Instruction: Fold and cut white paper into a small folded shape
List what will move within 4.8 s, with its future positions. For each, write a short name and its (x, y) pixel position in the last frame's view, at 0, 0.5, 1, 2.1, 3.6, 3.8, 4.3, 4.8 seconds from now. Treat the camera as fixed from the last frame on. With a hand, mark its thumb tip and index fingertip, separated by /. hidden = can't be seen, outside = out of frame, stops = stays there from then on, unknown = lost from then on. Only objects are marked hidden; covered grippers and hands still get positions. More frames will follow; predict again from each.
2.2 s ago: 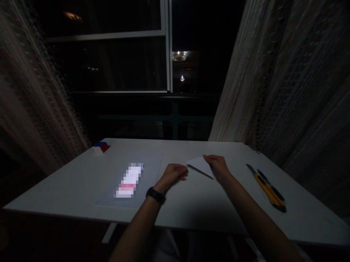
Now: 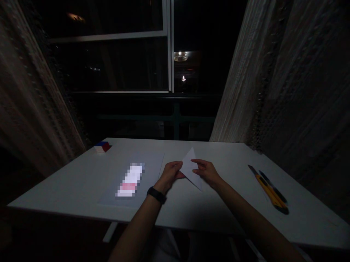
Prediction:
folded white paper: (190, 167) (189, 160) (188, 157) (185, 162) (190, 167) (191, 169) (190, 171) (192, 172)
left hand: (184, 163)/(185, 165) (182, 162)/(185, 162) (182, 161)/(183, 163) (183, 164)/(183, 162) (186, 170)/(187, 164) (186, 169)/(187, 164) (187, 171)/(187, 165) (188, 172)/(188, 166)
right hand: (193, 172)/(192, 161) (188, 171)/(191, 157) (190, 169)/(191, 156) (193, 165)/(189, 159) (198, 165)/(196, 163) (198, 167)/(195, 164) (197, 171)/(193, 167) (198, 172)/(193, 166)

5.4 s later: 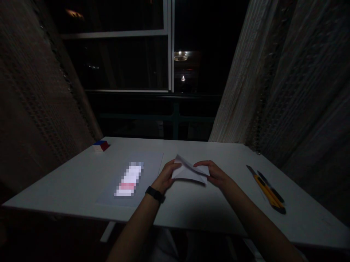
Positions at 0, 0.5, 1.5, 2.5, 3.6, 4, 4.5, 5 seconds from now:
left hand: (182, 164)/(183, 161) (183, 163)/(179, 163) (185, 166)/(187, 161) (189, 169)/(191, 163) stops
right hand: (199, 169)/(194, 167) (195, 172)/(189, 162) (194, 163)/(195, 159) (195, 163)/(194, 165) (196, 161)/(195, 165) (197, 160)/(197, 165) (197, 161)/(198, 165) (197, 161)/(198, 161)

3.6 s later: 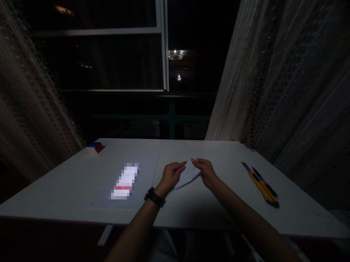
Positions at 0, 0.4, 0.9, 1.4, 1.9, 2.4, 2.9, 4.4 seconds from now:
folded white paper: (188, 174) (189, 175) (190, 175) (189, 175) (189, 176) (188, 182) (187, 177) (181, 164)
left hand: (185, 167)/(187, 162) (186, 168)/(189, 162) (186, 168)/(188, 163) (186, 169)/(189, 164) (186, 168)/(188, 163) (189, 169)/(188, 168) (185, 165)/(187, 163) (177, 162)/(179, 154)
right hand: (192, 160)/(191, 164) (193, 159)/(193, 164) (193, 160)/(194, 164) (193, 160)/(194, 160) (193, 160)/(193, 157) (191, 163)/(191, 161) (190, 158)/(190, 158) (180, 151)/(181, 152)

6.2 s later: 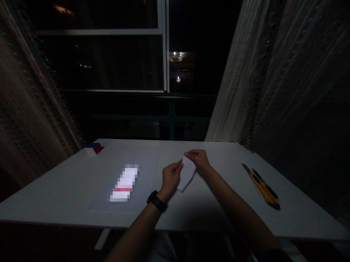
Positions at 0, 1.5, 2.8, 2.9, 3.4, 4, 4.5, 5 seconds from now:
folded white paper: (186, 172) (180, 165) (181, 167) (181, 167) (181, 168) (179, 168) (181, 168) (179, 165)
left hand: (183, 165)/(183, 160) (173, 160)/(172, 156) (175, 161)/(174, 157) (175, 162)/(174, 157) (176, 162)/(175, 157) (174, 161)/(173, 157) (175, 162)/(174, 157) (172, 160)/(171, 156)
right hand: (185, 155)/(186, 155) (181, 161)/(184, 163) (187, 156)/(191, 160) (187, 157)/(192, 160) (189, 154)/(192, 158) (183, 156)/(185, 162) (188, 153)/(189, 159) (178, 165)/(184, 167)

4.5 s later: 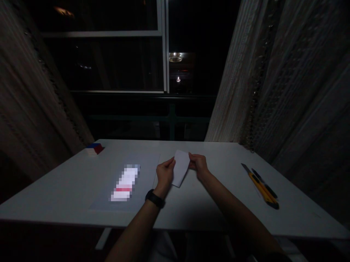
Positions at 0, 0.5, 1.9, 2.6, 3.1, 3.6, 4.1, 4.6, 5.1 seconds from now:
folded white paper: (181, 167) (178, 165) (179, 159) (178, 158) (177, 158) (177, 158) (178, 158) (176, 157) (174, 156)
left hand: (175, 161)/(174, 157) (172, 160)/(171, 156) (172, 160)/(172, 154) (171, 159)/(170, 154) (170, 159)/(170, 154) (173, 159)/(170, 153) (172, 159)/(170, 154) (170, 159)/(168, 153) (168, 158)/(166, 153)
right hand: (187, 153)/(189, 159) (178, 165)/(183, 167) (181, 159)/(183, 163) (179, 161)/(181, 165) (177, 163)/(180, 168) (178, 163)/(180, 168) (176, 166)/(179, 170) (174, 169)/(178, 173) (173, 169)/(178, 175)

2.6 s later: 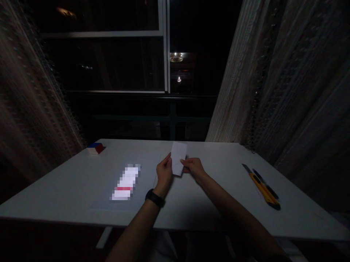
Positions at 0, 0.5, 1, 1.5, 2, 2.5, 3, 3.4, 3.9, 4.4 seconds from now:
left hand: (171, 159)/(170, 153) (170, 159)/(170, 154) (173, 159)/(171, 153) (172, 159)/(170, 154) (171, 159)/(169, 153) (168, 158)/(167, 153) (167, 158)/(166, 153) (168, 158)/(167, 153) (173, 159)/(171, 153) (180, 162)/(174, 156)
right hand: (180, 161)/(181, 165) (178, 163)/(180, 168) (178, 163)/(180, 168) (177, 166)/(180, 170) (175, 169)/(179, 173) (173, 169)/(178, 175) (173, 171)/(178, 176) (175, 170)/(179, 174) (179, 165)/(184, 167) (181, 163)/(185, 165)

